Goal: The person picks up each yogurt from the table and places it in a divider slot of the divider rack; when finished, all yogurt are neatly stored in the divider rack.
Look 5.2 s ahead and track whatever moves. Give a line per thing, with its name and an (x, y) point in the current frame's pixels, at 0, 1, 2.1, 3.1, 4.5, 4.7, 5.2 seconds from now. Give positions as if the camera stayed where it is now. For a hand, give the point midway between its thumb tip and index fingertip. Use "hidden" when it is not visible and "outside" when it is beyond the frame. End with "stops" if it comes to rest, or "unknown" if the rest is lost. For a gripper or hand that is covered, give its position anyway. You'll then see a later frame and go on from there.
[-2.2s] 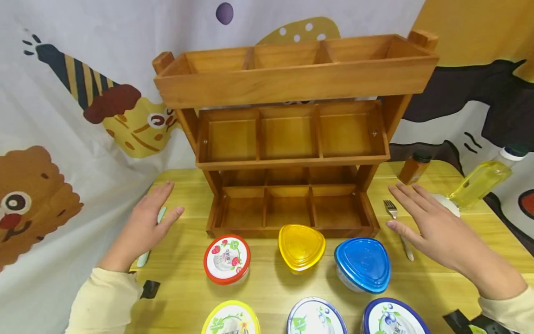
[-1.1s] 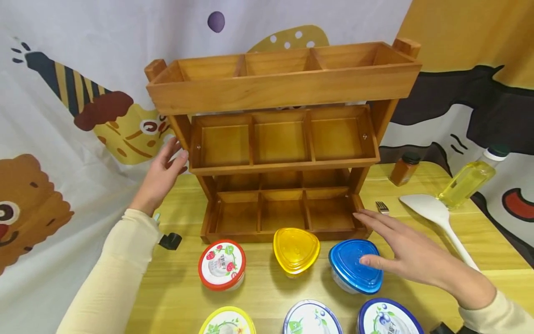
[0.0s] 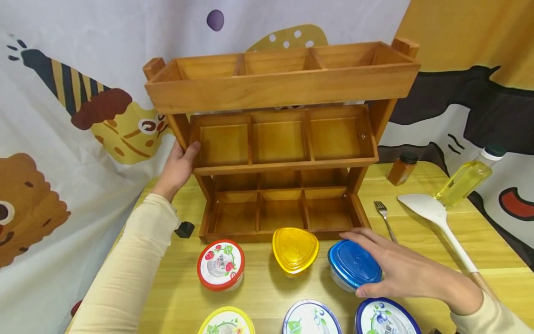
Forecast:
yogurt cup with blue triangular lid: (354, 265) (357, 204) (331, 199) (331, 194) stops
right hand: (348, 263) (357, 197) (330, 191) (349, 188) (289, 245) stops

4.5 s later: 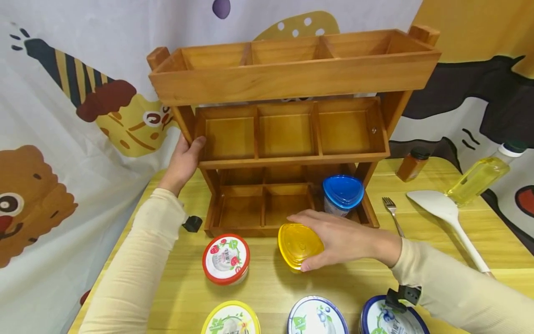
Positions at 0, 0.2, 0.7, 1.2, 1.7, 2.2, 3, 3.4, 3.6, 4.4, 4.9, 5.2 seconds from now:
yogurt cup with yellow triangular lid: (300, 246) (301, 246) (300, 246) (303, 236) (299, 207) (292, 196) (285, 197) stops
right hand: (295, 242) (294, 244) (294, 246) (297, 233) (296, 205) (291, 192) (285, 193) (284, 192) (284, 191) (288, 195) (261, 226) (249, 236)

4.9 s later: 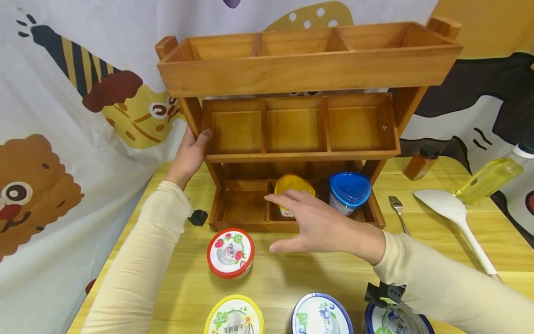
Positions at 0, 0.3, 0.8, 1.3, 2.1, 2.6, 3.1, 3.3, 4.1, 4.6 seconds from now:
red-rimmed strawberry yogurt cup: (231, 253) (231, 253) (231, 254) (229, 254) (231, 249) (230, 218) (234, 194) stops
right hand: (268, 222) (255, 232) (239, 250) (228, 253) (230, 248) (229, 216) (234, 191) (236, 186) stops

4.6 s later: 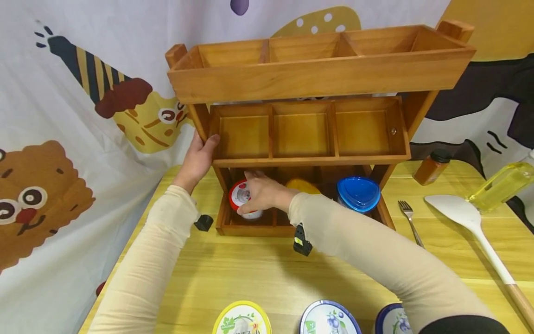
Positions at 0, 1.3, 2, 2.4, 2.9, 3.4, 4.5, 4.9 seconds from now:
navy-rimmed blueberry yogurt cup: (394, 323) (394, 323) (394, 323) (394, 323) (394, 323) outside (450, 264) (441, 232)
right hand: (242, 191) (341, 228) (410, 288) (415, 306) (404, 319) (398, 325) (452, 258) (443, 226)

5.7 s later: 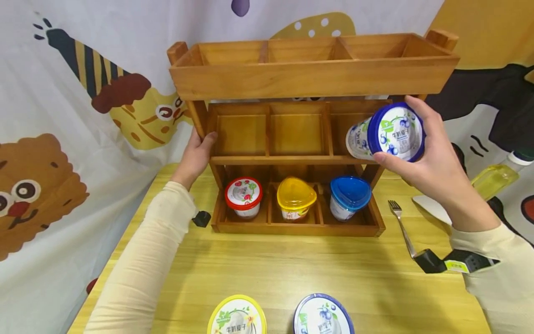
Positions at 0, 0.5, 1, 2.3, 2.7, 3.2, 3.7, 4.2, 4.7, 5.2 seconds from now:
navy-rimmed blueberry yogurt cup: (389, 135) (373, 124) (364, 126) (366, 130) stops
right hand: (393, 129) (376, 116) (362, 117) (380, 142) (367, 176) (338, 242) (323, 290) (320, 315) (317, 318) (314, 323)

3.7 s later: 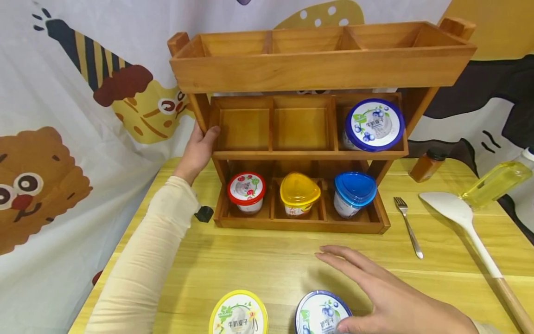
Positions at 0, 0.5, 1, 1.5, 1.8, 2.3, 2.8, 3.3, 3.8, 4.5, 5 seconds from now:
navy-rimmed blueberry yogurt cup: (325, 318) (325, 318) (325, 319) (324, 319) (325, 319) (330, 312) (338, 275) (343, 218) (331, 178) (320, 134) (311, 128)
right hand: (326, 289) (323, 313) (319, 317) (317, 321) (316, 321) (322, 312) (331, 275) (342, 221) (329, 178) (317, 131) (307, 125)

